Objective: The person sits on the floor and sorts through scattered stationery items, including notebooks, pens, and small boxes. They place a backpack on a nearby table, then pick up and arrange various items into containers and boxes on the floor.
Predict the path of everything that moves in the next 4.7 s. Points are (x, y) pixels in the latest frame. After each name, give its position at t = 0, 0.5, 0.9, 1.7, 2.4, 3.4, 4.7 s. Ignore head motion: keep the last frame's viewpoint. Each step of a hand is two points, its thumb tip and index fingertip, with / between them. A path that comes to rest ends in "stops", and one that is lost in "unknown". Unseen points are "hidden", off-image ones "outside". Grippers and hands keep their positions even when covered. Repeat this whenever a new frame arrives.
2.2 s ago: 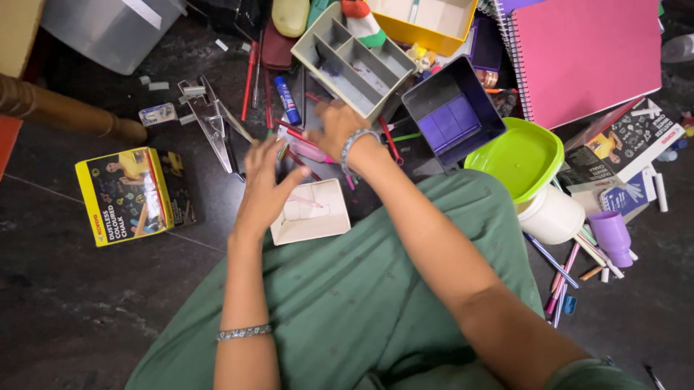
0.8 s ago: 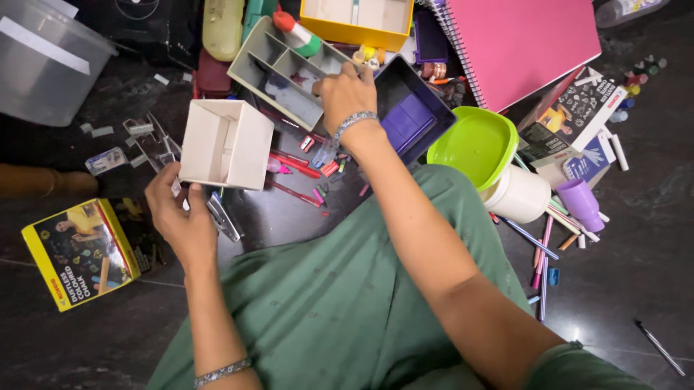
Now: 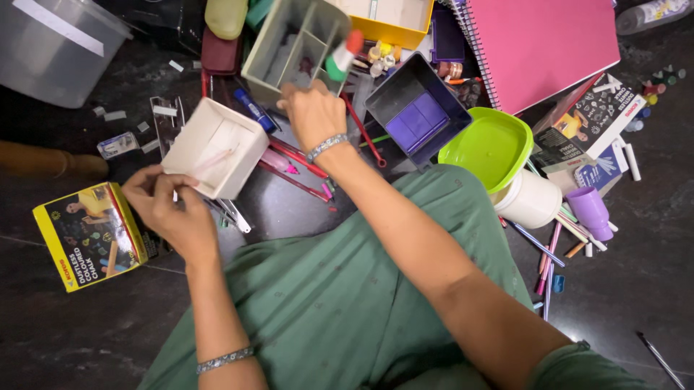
white cardboard box with face drawing: (215, 149) (223, 136) (223, 133) (210, 127) stops
black box with purple bottom: (418, 108) (418, 108) (413, 110) (329, 154) (333, 146) stops
purple stamp pad case: (448, 35) (448, 35) (448, 35) (448, 35) (445, 31) (446, 32) (304, 138)
left hand: (184, 187)/(191, 184) (194, 183)/(202, 172) (191, 182)/(200, 173) (351, 203)/(276, 140) (333, 185)/(298, 148) (322, 177)/(278, 135) (324, 187)/(309, 175)
right hand: (283, 105)/(292, 102) (306, 104)/(304, 69) (432, 99)/(438, 74) (346, 118)/(341, 107) (424, 58)/(468, 30) outside (367, 110)/(372, 100)

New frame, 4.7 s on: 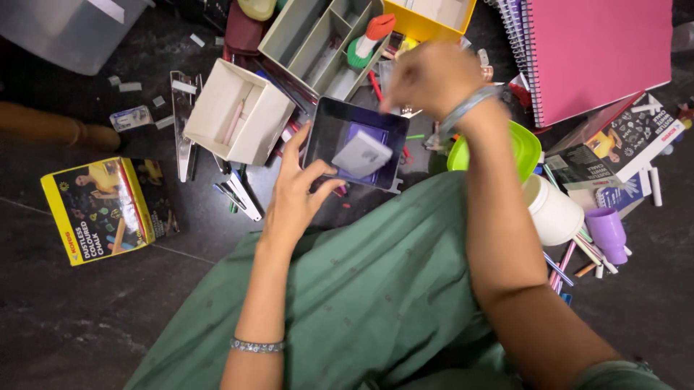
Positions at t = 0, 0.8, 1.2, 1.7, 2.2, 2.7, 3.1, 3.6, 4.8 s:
black box with purple bottom: (356, 144) (314, 125) (317, 125) (316, 124) (318, 122) (315, 123) (316, 122) (317, 122) (346, 134)
lime green plastic container: (520, 149) (520, 149) (520, 149) (520, 149) (520, 149) (520, 149) (520, 149) (533, 223) (545, 230)
left hand: (345, 183)/(331, 170) (310, 170)/(294, 159) (311, 170)/(295, 158) (311, 168)/(295, 159) (313, 168)/(298, 159) (314, 168)/(298, 159) (314, 168)/(298, 158) (315, 168)/(299, 158) (332, 177)/(321, 166)
right hand: (398, 108)/(404, 98) (414, 80)/(421, 52) (374, 79)/(377, 67) (488, 153)/(492, 135) (529, 105)/(526, 99) (491, 115)/(506, 105) (510, 100)/(520, 87) (510, 191)/(530, 154) (360, 164)/(360, 142)

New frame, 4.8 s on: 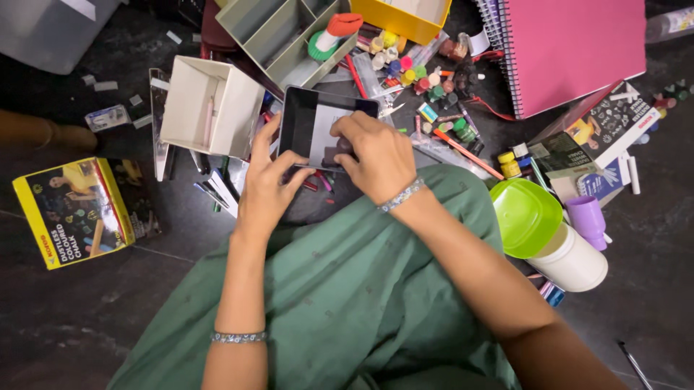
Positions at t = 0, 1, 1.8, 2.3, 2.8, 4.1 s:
black box with purple bottom: (325, 128) (304, 138) (262, 212) (92, 357) (66, 357) outside
left hand: (314, 172)/(302, 160) (277, 165)/(246, 124) (285, 260)/(259, 258) outside outside outside
right hand: (340, 158)/(339, 135) (353, 167)/(352, 150) (301, 273)/(299, 261) (250, 369)/(283, 233) (178, 368)/(208, 248) outside

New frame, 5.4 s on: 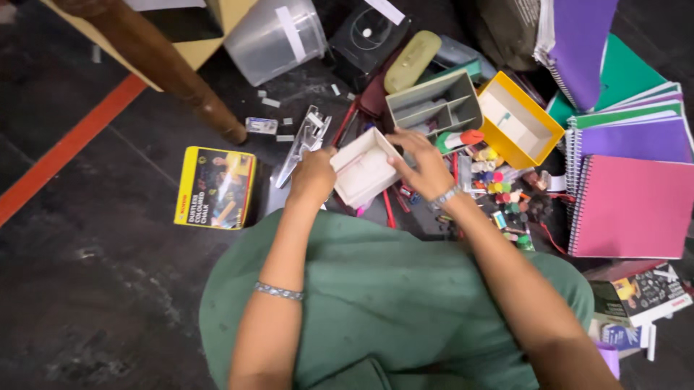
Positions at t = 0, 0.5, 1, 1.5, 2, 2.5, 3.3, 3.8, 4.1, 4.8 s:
white cardboard box with face drawing: (365, 168) (338, 116) (293, 104) (282, 158) (225, 197) (326, 177) (385, 130) (393, 137) (383, 142) (368, 153)
left hand: (325, 165)/(331, 150) (291, 129)/(298, 113) (248, 123)/(257, 102) (230, 141)/(238, 129) (172, 175)/(199, 165) (279, 141)/(298, 130) (346, 139)/(342, 98) (360, 143)/(360, 112) (368, 138)/(370, 124) (357, 136)/(370, 123)
right hand: (391, 158)/(388, 138) (412, 169)/(412, 150) (414, 153)/(414, 153) (425, 160)/(428, 151) (406, 186)/(413, 176) (409, 194)/(414, 170) (424, 146)/(394, 131) (417, 127)/(384, 128) (416, 132)/(373, 138) (406, 133)/(369, 146)

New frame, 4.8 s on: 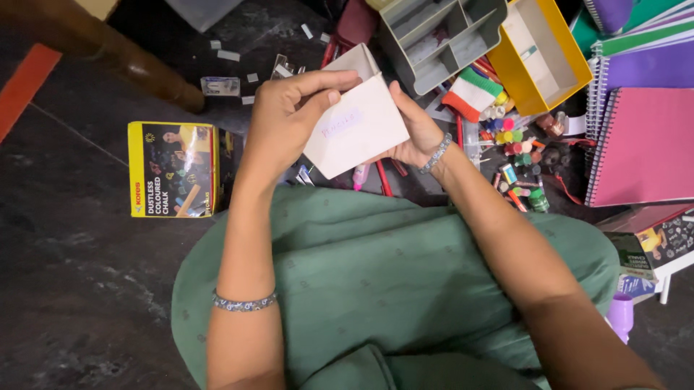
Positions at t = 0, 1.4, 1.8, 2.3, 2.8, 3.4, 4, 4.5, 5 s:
white cardboard box with face drawing: (352, 114) (269, 47) (218, 57) (262, 50) (383, 169) (368, 178) stops
grey divided organizer: (442, 38) (442, 38) (442, 38) (442, 38) (449, 32) (401, 53) (385, 64) stops
strip of staples: (283, 71) (283, 71) (283, 71) (283, 71) (283, 71) (283, 71) (295, 78) (364, 82) (370, 86)
left hand: (335, 93)/(350, 73) (253, 60)/(258, 62) (189, 55)/(190, 52) (247, 66)/(247, 62) (364, 189)/(371, 176) (264, 100)/(265, 68) (287, 89)/(291, 73) (345, 84)/(354, 75) (348, 101)/(337, 63)
right hand: (399, 82)/(353, 102) (391, 78)/(367, 79) (343, 185)/(329, 173) (362, 150)/(357, 145) (414, 82)/(420, 65) (364, 115)/(368, 103) (353, 131)/(359, 122) (364, 104)/(367, 76) (374, 93)/(374, 89)

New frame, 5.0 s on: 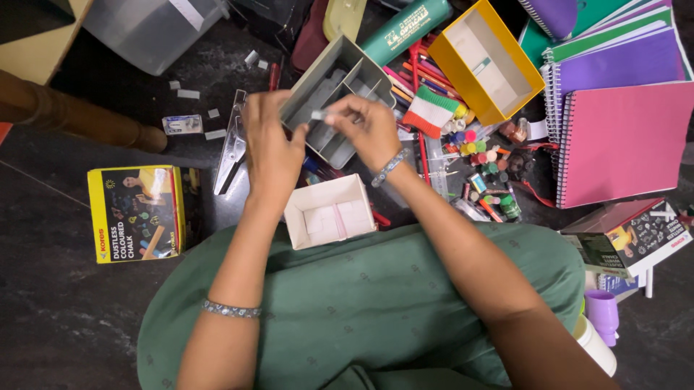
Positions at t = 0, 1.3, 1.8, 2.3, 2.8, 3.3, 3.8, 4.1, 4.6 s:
grey divided organizer: (338, 95) (334, 111) (332, 108) stops
strip of staples: (215, 134) hidden hidden (303, 95) (370, 100) (364, 96) hidden hidden hidden
strip of staples: (252, 57) (252, 57) (252, 57) (252, 57) (252, 57) (252, 57) (255, 70) (256, 75) hidden
left hand: (303, 129)/(286, 95) (212, 126)/(206, 91) (222, 137)/(207, 122) (308, 107)/(301, 83) (309, 104)/(311, 67) (220, 91)/(223, 72) (261, 64)/(267, 52) (263, 76)/(253, 69) (345, 86)/(337, 75)
right hand: (329, 119)/(329, 114) (366, 105)/(366, 94) (362, 107)/(362, 96) (359, 109)/(349, 89) (382, 107)/(367, 83) (377, 102)/(367, 85) (372, 102)/(358, 91) (372, 102)/(357, 89) (347, 110)/(338, 90)

